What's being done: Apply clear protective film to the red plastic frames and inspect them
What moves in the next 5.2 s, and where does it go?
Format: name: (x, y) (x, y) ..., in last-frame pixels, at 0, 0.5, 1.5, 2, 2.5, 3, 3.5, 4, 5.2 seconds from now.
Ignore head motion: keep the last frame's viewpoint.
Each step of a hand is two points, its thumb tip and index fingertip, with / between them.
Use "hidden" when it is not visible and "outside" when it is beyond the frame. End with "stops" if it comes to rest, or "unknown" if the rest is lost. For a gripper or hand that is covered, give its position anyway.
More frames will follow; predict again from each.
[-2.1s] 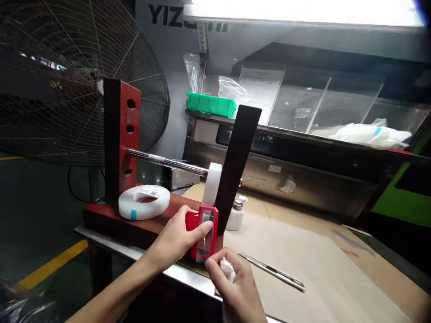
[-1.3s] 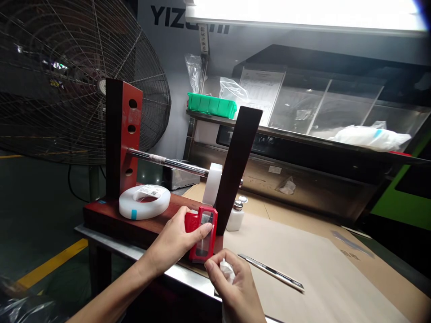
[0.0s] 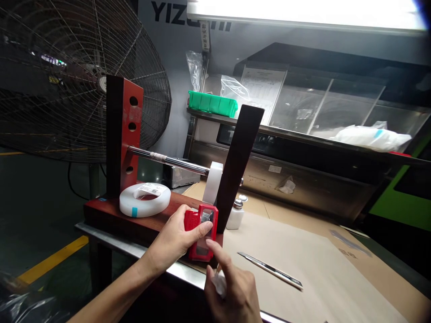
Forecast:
red plastic frame: (202, 232) (202, 231) (201, 233) (200, 232) (197, 233) (199, 234) (192, 240) (196, 249) (205, 277)
silver utility knife: (271, 270) (271, 270) (268, 263) (249, 215) (234, 212) (228, 211) (249, 228) (257, 259) (271, 263)
white wiping cloth: (220, 282) (212, 288) (312, 312) (291, 273) (295, 280) (299, 287) (303, 293) (307, 303) hidden
left hand: (212, 219)/(199, 219) (214, 219)/(199, 220) (214, 218)/(198, 220) (206, 208)/(193, 224) (204, 209)/(192, 223) (206, 210)/(192, 224) (197, 214)/(184, 230) (214, 220)/(191, 233) (188, 230)/(187, 224)
right hand: (211, 271)/(210, 244) (215, 280)/(207, 242) (279, 270)/(278, 266) (257, 220)/(252, 217) (245, 216)/(239, 214) (243, 216)/(236, 217) (260, 235)/(256, 233) (265, 260)/(265, 262) (217, 311)/(225, 311)

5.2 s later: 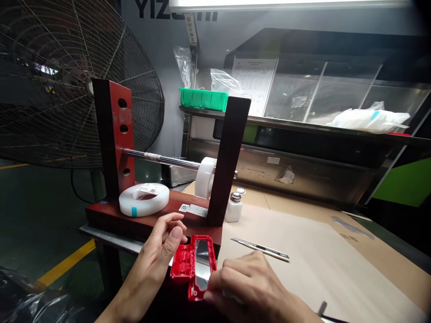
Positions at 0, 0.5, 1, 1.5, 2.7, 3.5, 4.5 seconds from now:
red plastic frame: (196, 266) (191, 252) (180, 215) (183, 214) (191, 218) (195, 221) (194, 222)
white wiping cloth: hidden hidden (230, 254) (226, 247) (223, 284) (228, 293) (212, 257)
left hand: (178, 224)/(180, 219) (183, 230)/(182, 225) (175, 203)/(174, 199) (178, 201)/(177, 198) (181, 203)/(183, 202) (200, 212)/(187, 204) (200, 212)/(186, 205)
right hand: (206, 295)/(215, 295) (196, 287)/(205, 290) (210, 197)/(206, 207) (200, 198)/(209, 210) (197, 231)/(203, 244) (199, 241)/(208, 256) (201, 256)/(190, 246)

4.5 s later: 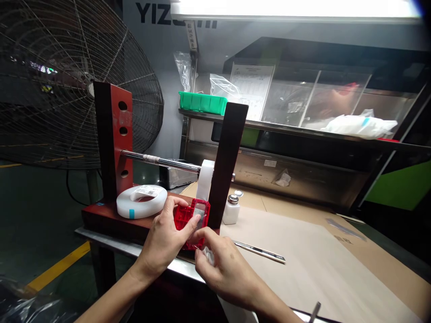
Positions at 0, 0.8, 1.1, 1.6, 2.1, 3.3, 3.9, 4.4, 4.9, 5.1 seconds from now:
white wiping cloth: (210, 257) hidden hidden hidden (239, 300) (215, 270) (243, 312) (245, 300) (287, 293) (298, 291)
left hand: (199, 213)/(185, 206) (188, 206)/(185, 210) (188, 207)/(184, 209) (187, 206)/(184, 207) (189, 204)/(186, 207) (189, 205)/(186, 207) (189, 206)/(186, 208) (189, 203)/(186, 205) (200, 207)/(187, 210) (201, 205)/(184, 213)
right hand: (200, 257)/(189, 247) (205, 262)/(198, 249) (215, 250)/(200, 212) (215, 244)/(201, 204) (211, 246)/(202, 207) (205, 275)/(189, 249) (211, 253)/(205, 208) (215, 242)/(205, 204) unknown

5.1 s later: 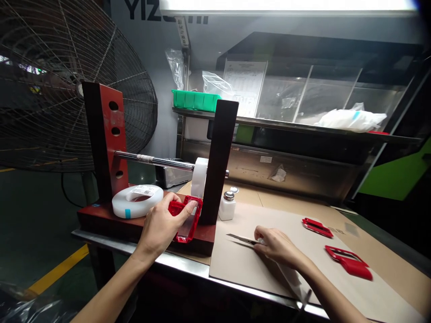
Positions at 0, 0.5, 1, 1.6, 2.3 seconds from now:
red plastic frame: (187, 219) (186, 221) (183, 223) (178, 229) (179, 297)
silver utility knife: (251, 241) (223, 201) (209, 203) (233, 219) (249, 246)
white wiping cloth: (292, 281) (261, 255) (268, 265) (275, 276) (298, 305)
left hand: (195, 203)/(179, 211) (193, 202)/(176, 214) (189, 204)/(175, 215) (186, 207)/(168, 222) (175, 252)/(184, 271)
right hand: (258, 245)/(256, 240) (233, 206)/(226, 200) (226, 206)/(215, 199) (242, 225)/(234, 218) (252, 251)/(246, 250)

